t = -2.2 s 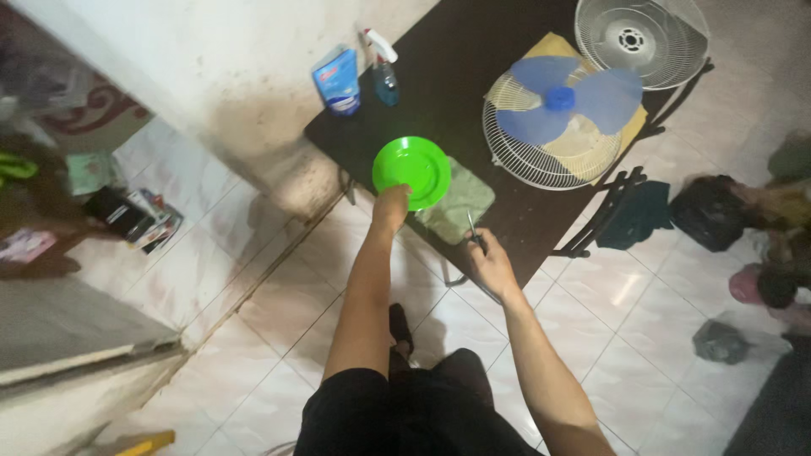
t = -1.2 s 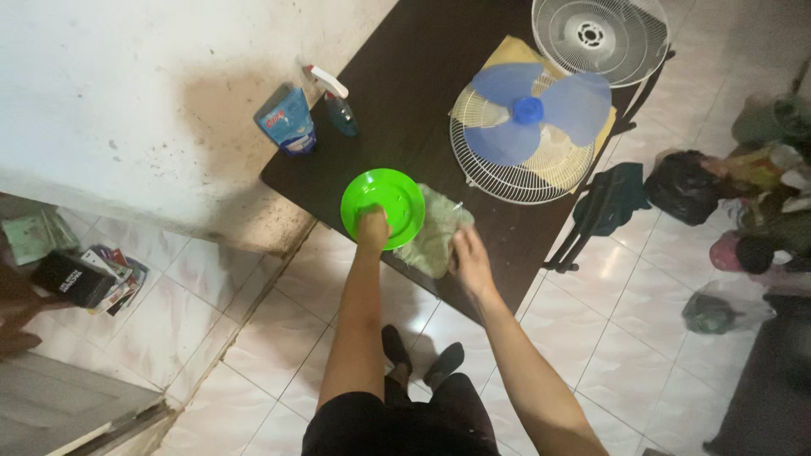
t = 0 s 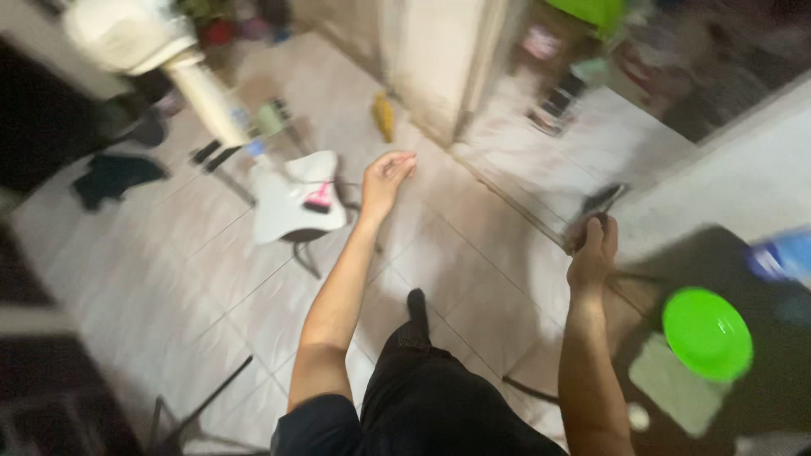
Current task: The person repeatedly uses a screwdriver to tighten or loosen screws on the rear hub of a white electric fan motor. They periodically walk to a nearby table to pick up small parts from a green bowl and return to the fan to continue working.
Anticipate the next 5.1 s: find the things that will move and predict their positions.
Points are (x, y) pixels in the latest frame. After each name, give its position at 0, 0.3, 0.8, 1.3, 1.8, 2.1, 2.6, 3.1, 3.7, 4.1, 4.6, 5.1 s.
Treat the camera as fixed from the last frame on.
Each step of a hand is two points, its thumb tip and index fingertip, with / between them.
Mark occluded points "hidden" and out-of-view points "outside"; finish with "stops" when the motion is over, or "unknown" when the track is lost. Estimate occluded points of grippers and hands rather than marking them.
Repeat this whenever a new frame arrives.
black-handled screwdriver: (601, 213) (431, 171) (227, 77) (223, 25) (194, 24) (184, 46) outside outside (233, 51) (245, 57) (246, 59) (250, 70)
white fan motor head: (120, 32) (120, 32) (120, 32) (104, 22) (124, 31) (112, 22) outside outside outside outside outside outside
left hand: (412, 162)/(412, 156) (263, 155)/(266, 152) (56, 127)/(81, 126) (89, 72)/(109, 71) (91, 39)/(64, 35) (74, 56)/(92, 48) (104, 61)/(131, 65) (99, 59)/(96, 59) (121, 36)/(113, 44) (110, 37)/(105, 40) (113, 32)/(106, 36) (127, 35)/(87, 52)
right hand: (593, 222)/(586, 224) (427, 173)/(427, 186) (225, 73)/(225, 90) (219, 3)/(212, 18) (191, 10)/(180, 21) (179, 34)/(162, 36) outside outside (233, 56)/(237, 71) (245, 60)/(246, 75) (245, 61)/(244, 76) (249, 71)/(249, 91)

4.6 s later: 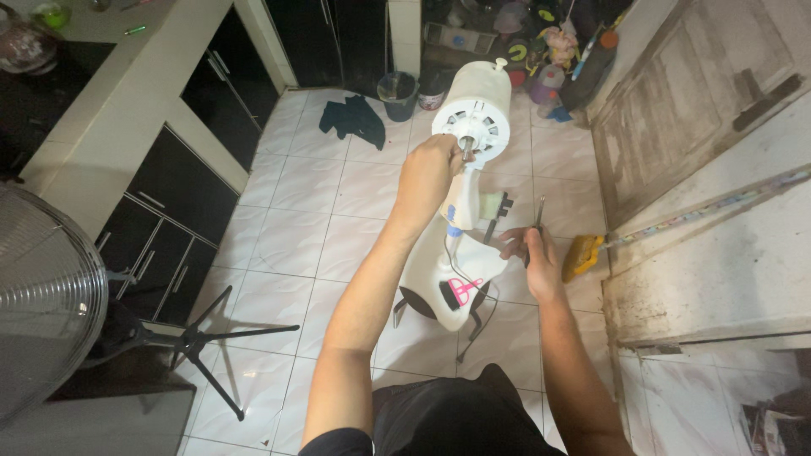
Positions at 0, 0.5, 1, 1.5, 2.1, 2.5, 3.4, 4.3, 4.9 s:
black-handled screwdriver: (536, 227) (529, 236) (526, 238) (517, 245) (496, 256) (478, 247) (474, 228) stops
white fan motor head: (474, 114) (477, 112) (476, 123) (484, 128) (477, 117) (468, 124) (468, 122) (463, 114) (469, 120)
left hand: (463, 155)/(455, 153) (470, 151)/(429, 140) (459, 169)/(447, 129) (470, 178)/(474, 99) (472, 166)/(485, 99) (469, 170)/(480, 105) (465, 175)/(478, 110) (462, 174)/(474, 110) (453, 191)/(480, 120)
right hand: (534, 230)/(518, 234) (527, 238)/(508, 246) (525, 241)/(508, 246) (508, 248)/(502, 241) (487, 261)/(491, 255) (468, 252)/(481, 245) (467, 235)/(482, 226) (462, 234)/(476, 228) (465, 239)/(462, 232)

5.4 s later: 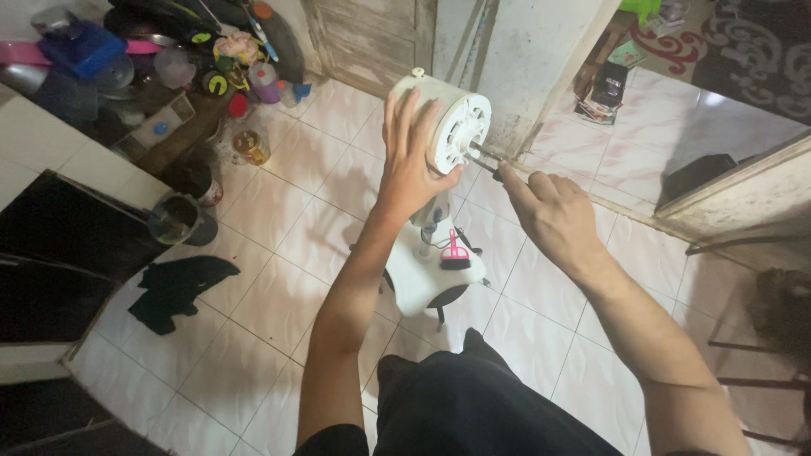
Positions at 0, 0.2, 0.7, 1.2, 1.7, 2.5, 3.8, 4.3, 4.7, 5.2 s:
black-handled screwdriver: (495, 174) (500, 175) (490, 186) (483, 191) (486, 187) (483, 182) (498, 174) stops
left hand: (458, 169)/(434, 103) (460, 167)/(436, 105) (450, 172)/(421, 111) (442, 176)/(422, 108) (445, 172)/(421, 107) (451, 166)/(426, 102) (453, 164)/(427, 98) stops
right hand: (514, 191)/(504, 167) (507, 190)/(507, 168) (505, 210)/(507, 194) (492, 213)/(501, 198) (491, 209)/(499, 192) (483, 199)/(504, 198) (512, 193)/(521, 177) (519, 186)/(529, 190) (517, 183)/(528, 185) (519, 180)/(515, 197)

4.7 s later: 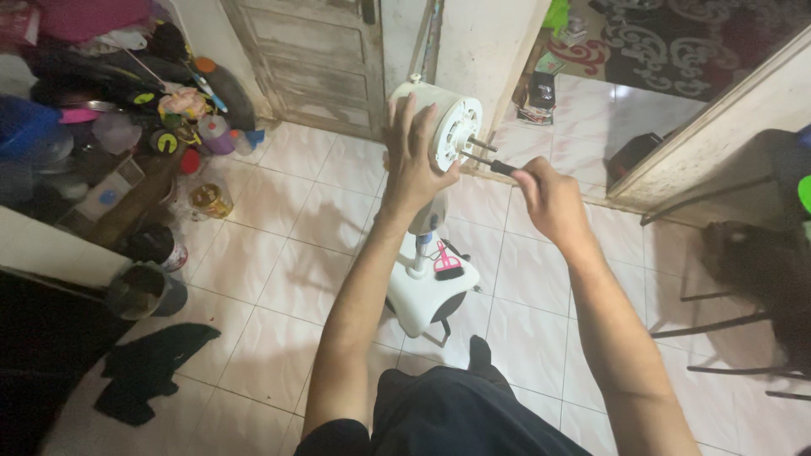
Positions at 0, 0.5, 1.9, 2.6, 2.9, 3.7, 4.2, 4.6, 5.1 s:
black-handled screwdriver: (497, 166) (495, 172) (497, 168) (500, 178) (498, 182) (490, 197) (503, 167) stops
white fan motor head: (437, 125) (432, 126) (438, 126) (436, 139) (440, 145) (444, 148) (423, 145) stops
left hand: (456, 163)/(430, 106) (454, 161)/(428, 107) (463, 164)/(437, 109) (438, 182)/(393, 147) (403, 166)/(421, 154) (408, 157)/(418, 148) (406, 168)/(415, 160) (410, 170)/(417, 164) (408, 166)/(426, 161)
right hand: (517, 174)/(525, 175) (517, 172)/(515, 188) (509, 172)/(511, 169) (508, 188)/(509, 186) (511, 200)/(513, 178) (493, 215)/(507, 209) (513, 178)/(516, 166) (505, 175)/(507, 169) (508, 187)/(507, 157)

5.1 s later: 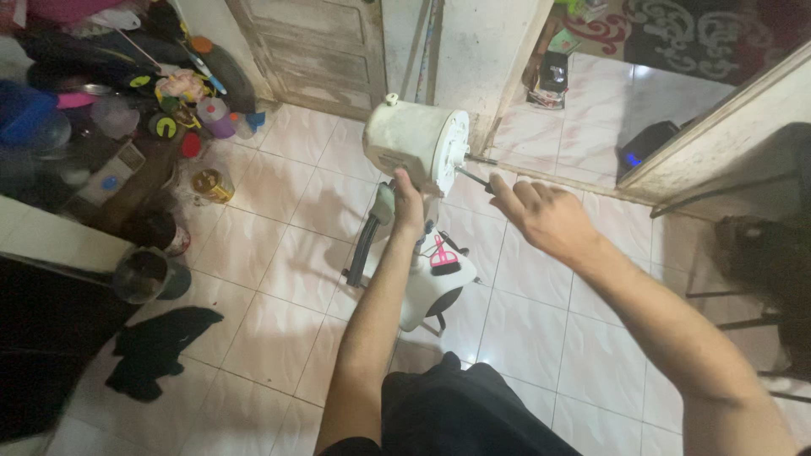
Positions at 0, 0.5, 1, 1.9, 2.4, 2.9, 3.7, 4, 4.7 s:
black-handled screwdriver: (488, 186) (490, 193) (494, 192) (474, 195) (476, 191) (476, 184) (474, 187) (485, 185) (486, 183)
right hand: (498, 208)/(497, 176) (506, 205)/(513, 198) (507, 185)/(497, 206) (492, 213)/(489, 200) (476, 204)/(492, 197) (502, 196)/(500, 173) (496, 207)/(485, 184) (486, 198)/(501, 193) (487, 200)/(503, 171)

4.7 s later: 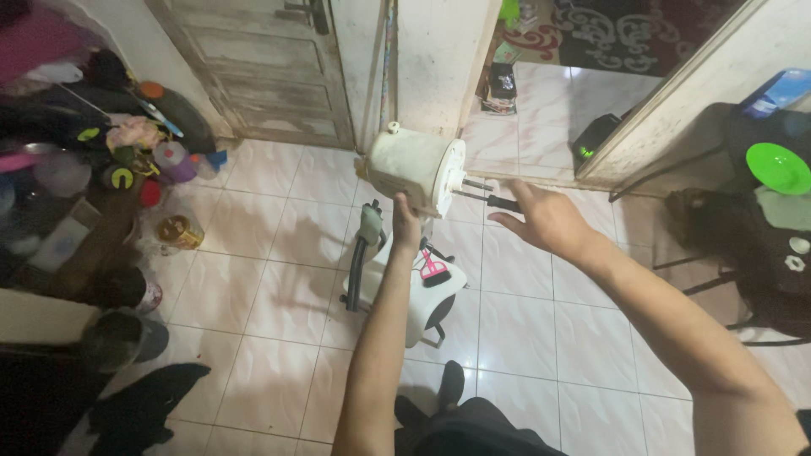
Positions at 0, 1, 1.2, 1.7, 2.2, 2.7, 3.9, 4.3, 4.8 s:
black-handled screwdriver: (493, 200) (486, 209) (487, 211) (480, 205) (488, 210) (484, 201) (506, 180) (492, 182) (489, 191)
left hand: (397, 196)/(410, 186) (389, 199)/(407, 188) (395, 196)/(411, 186) (391, 191)/(419, 184) (397, 194)/(411, 180) (395, 191)/(412, 182) (454, 217)/(392, 195) (431, 223)/(393, 200) (424, 226)/(392, 203)
right hand: (496, 216)/(507, 186) (497, 196)/(495, 232) (503, 225)/(500, 210) (480, 207)/(484, 220) (505, 224)/(502, 207) (484, 211)/(496, 199) (511, 184)/(485, 176) (498, 182)/(486, 199) (492, 187)/(484, 205)

